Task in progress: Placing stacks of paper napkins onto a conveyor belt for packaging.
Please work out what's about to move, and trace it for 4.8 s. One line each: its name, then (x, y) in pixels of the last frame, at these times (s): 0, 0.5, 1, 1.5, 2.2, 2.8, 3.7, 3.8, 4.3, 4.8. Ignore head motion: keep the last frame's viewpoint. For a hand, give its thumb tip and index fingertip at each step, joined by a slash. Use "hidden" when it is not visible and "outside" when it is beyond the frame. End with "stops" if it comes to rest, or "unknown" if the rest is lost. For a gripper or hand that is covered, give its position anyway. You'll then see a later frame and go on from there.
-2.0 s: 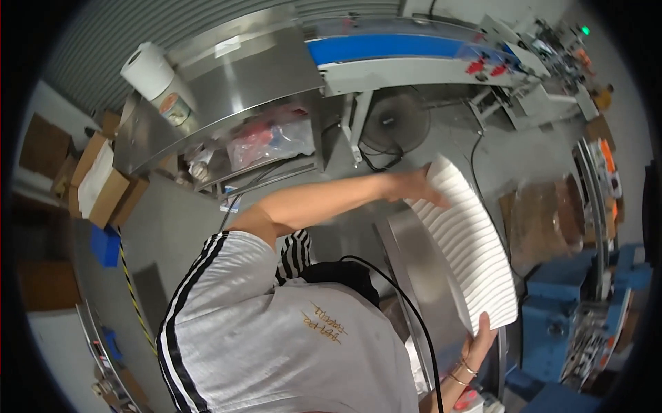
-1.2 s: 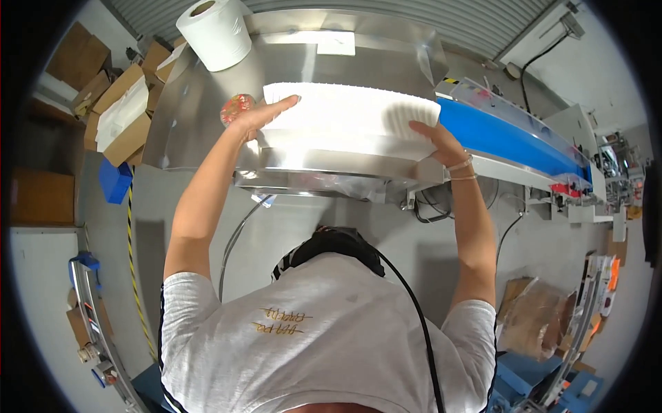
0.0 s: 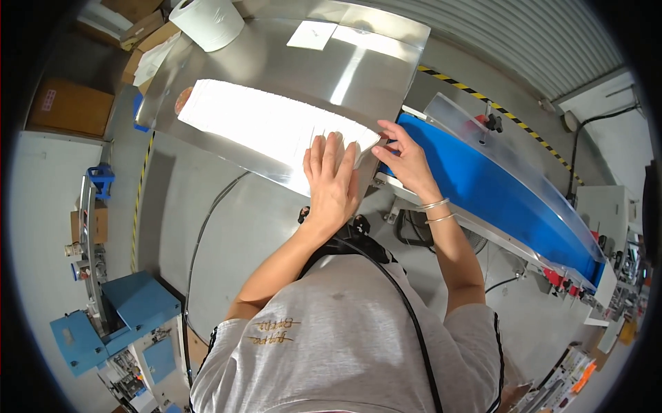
small white napkin stack: hidden (383, 153) (424, 155) (422, 142) (587, 261) (587, 261) (587, 261) (587, 261) hidden hidden
small white napkin stack: hidden hidden hidden hidden (373, 149) (482, 176) (559, 235) stops
small white napkin stack: hidden hidden hidden hidden hidden hidden (323, 133) (328, 140) (454, 164) (558, 235)
left hand: (350, 173)/(354, 146) (350, 172)/(351, 153) (337, 166)/(342, 152) (338, 163)/(339, 140) (340, 170)/(347, 151) (332, 165)/(336, 147) (325, 164)/(330, 150) (326, 164)/(332, 151) (315, 156)/(319, 139) (317, 157)/(313, 133)
right hand: (375, 150)/(381, 125) (381, 151)/(381, 135) (432, 138)/(420, 139) (432, 131)/(421, 128) (390, 165)/(392, 135) (481, 167)/(502, 164) (434, 154)/(452, 132) (379, 158)/(383, 125) (468, 155)/(482, 155) (360, 148)/(361, 132)

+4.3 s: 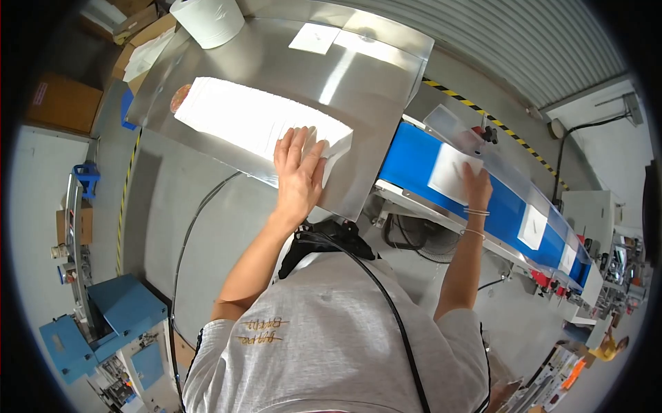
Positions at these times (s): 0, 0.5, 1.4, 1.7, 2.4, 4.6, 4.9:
small white napkin stack: (453, 173) (553, 241) (553, 241) (553, 241) (553, 241) hidden hidden
small white napkin stack: hidden (349, 157) (510, 207) (510, 207) (510, 207) hidden hidden
small white napkin stack: hidden hidden (362, 156) (449, 170) (523, 218) hidden hidden
small white napkin stack: hidden hidden hidden hidden (433, 160) (569, 254) (569, 254)
small white napkin stack: hidden hidden hidden hidden hidden (318, 133) (430, 160)
left hand: (318, 162)/(323, 145) (320, 163)/(318, 138) (304, 154)/(303, 134) (302, 156)/(307, 139) (295, 154)/(299, 137) (272, 143)/(271, 121) (274, 144)/(278, 126)
right hand: (462, 163)/(475, 163) (361, 155)/(362, 139) (375, 143)/(377, 137) (450, 157)/(468, 156) (445, 156)/(454, 160) (364, 137)/(366, 132) (453, 158)/(468, 160)

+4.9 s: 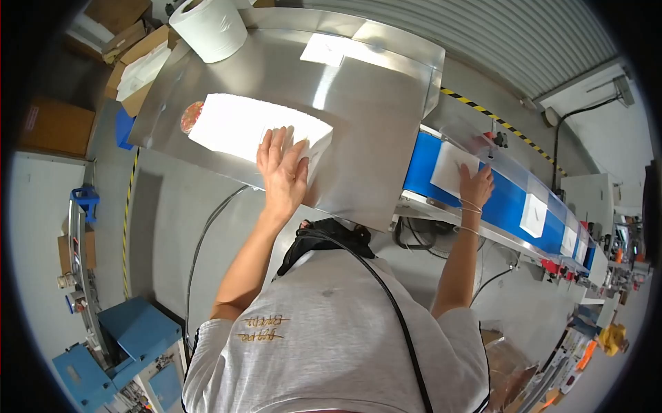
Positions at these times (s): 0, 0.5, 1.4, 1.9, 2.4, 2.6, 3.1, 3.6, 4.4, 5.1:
small white napkin stack: (453, 170) (554, 226) (554, 226) (554, 226) (554, 226) hidden hidden hidden hidden hidden
small white napkin stack: hidden (349, 156) (546, 211) (546, 211) (546, 211) (546, 211) (546, 211) hidden hidden hidden
small white napkin stack: hidden hidden (336, 147) (521, 198) (521, 198) (521, 198) (521, 198) (521, 198) hidden hidden
small white napkin stack: hidden hidden hidden (277, 117) (374, 147) (440, 162) (497, 184) stops
small white napkin stack: hidden hidden hidden hidden hidden hidden (257, 102) (444, 164) (547, 213) (547, 213)
small white napkin stack: hidden hidden hidden hidden hidden hidden hidden hidden (419, 153) (549, 220)
left hand: (301, 162)/(305, 144) (300, 158)/(292, 133) (289, 153)/(284, 132) (285, 156)/(291, 141) (277, 149)/(274, 129) (277, 149)/(279, 132) (284, 150)/(280, 130) (270, 149)/(273, 133) (260, 145)/(261, 128) (256, 142)/(249, 121)
right hand: (467, 163)/(480, 164) (362, 146)/(362, 133) (353, 143)/(353, 127) (408, 149)/(420, 129) (395, 142)/(397, 139) (450, 155)/(458, 158) (314, 141)/(312, 124) (456, 153)/(471, 153) (440, 152)/(449, 152) (339, 133)/(340, 128)

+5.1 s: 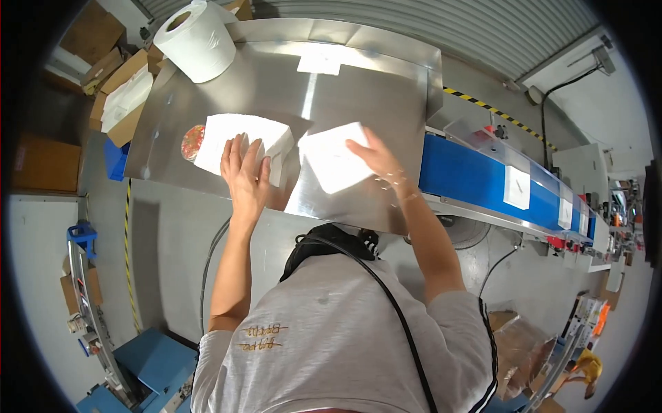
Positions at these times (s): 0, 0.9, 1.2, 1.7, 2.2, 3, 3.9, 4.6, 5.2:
long row of white napkins: (243, 145) (243, 145) (243, 145) (243, 145) (243, 145) (243, 145) (240, 138) (348, 165) (339, 153)
small white napkin stack: (338, 157) (505, 182) (505, 182) (505, 182) (505, 182) hidden hidden hidden hidden
small white napkin stack: hidden (287, 143) (437, 157) (560, 200) (560, 200) (560, 200) (560, 200) hidden hidden
small white napkin stack: hidden hidden hidden (275, 138) (448, 160) (522, 189) (522, 189) (522, 189) hidden
small white napkin stack: hidden hidden hidden hidden hidden (350, 145) (590, 221) stops
small white napkin stack: hidden hidden hidden hidden hidden hidden (271, 134) (477, 174) (590, 217)
left hand: (268, 162)/(259, 141) (263, 160)/(254, 141) (258, 162)/(258, 145) (262, 161)/(260, 144) (250, 162)/(250, 145) (242, 158)/(239, 140) (242, 158)/(213, 131) (357, 187)/(359, 160) (356, 191)/(367, 176)
right hand: (349, 144)/(348, 138) (331, 141)/(333, 133) (447, 152)/(457, 154) (291, 149)/(285, 127) (455, 156)/(468, 154) (391, 138)/(393, 141) (308, 136)/(309, 130) (479, 165)/(490, 167) (387, 186)/(389, 160)

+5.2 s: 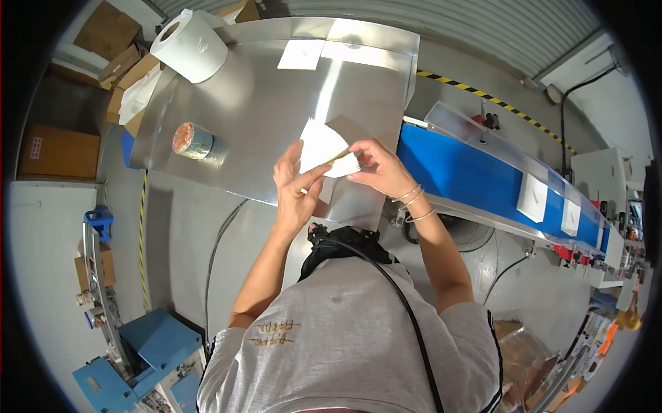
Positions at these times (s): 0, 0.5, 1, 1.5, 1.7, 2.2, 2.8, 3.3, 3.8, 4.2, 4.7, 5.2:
long row of white napkins: (321, 146) (315, 143) (306, 136) (306, 142) (307, 138) (295, 135) (280, 134) (280, 134) (381, 154) (492, 242) (487, 227) (484, 202)
small white napkin stack: (344, 165) (462, 167) (510, 182) (510, 182) (510, 182) (510, 182) (510, 182) (510, 182) hidden hidden hidden hidden
small white napkin stack: hidden hidden (330, 151) (396, 162) (463, 165) (598, 236) (598, 236) (598, 236) (598, 236) (598, 236) (598, 236) hidden
small white napkin stack: hidden hidden hidden hidden hidden (325, 143) (320, 143) (318, 154) (493, 179) (522, 190) stops
left hand: (318, 181)/(327, 166) (311, 170)/(310, 150) (309, 171)/(316, 157) (293, 160)/(291, 140) (299, 160)/(302, 141) (299, 164)/(307, 148) (298, 165)/(306, 149) (303, 162)/(297, 147) (311, 169)/(325, 158) (408, 202)/(430, 201) (408, 176)/(421, 173) (434, 180)/(421, 146)
right hand: (351, 176)/(353, 149) (473, 165)/(482, 161) (351, 170)/(355, 137) (409, 149)/(417, 149) (473, 158)/(487, 156) (340, 156)/(337, 127) (325, 156)/(319, 136) (340, 152)/(342, 137) (505, 175)/(511, 178) (479, 165)/(465, 154) (447, 180)/(428, 172) (463, 176)/(462, 169)

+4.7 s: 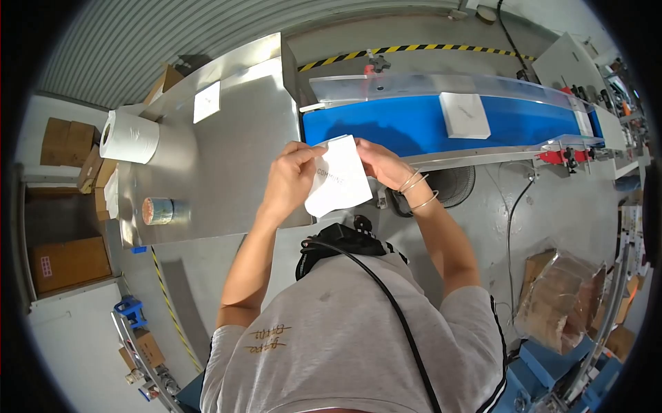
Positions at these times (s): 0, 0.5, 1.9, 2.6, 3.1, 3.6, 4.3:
long row of white napkins: (337, 176) (366, 148) (551, 120) (551, 120) hidden hidden hidden
left hand: (311, 162)/(322, 152) (345, 152)/(325, 127) (307, 204)/(312, 189) (319, 202)/(327, 184) (329, 314)/(342, 308) (348, 392)/(364, 396) (378, 384)/(377, 377)
right hand: (355, 145)/(340, 147) (384, 132)/(385, 125) (347, 274)/(349, 275) (320, 295)/(321, 293) (294, 340)/(293, 338) (291, 335)/(288, 334) outside

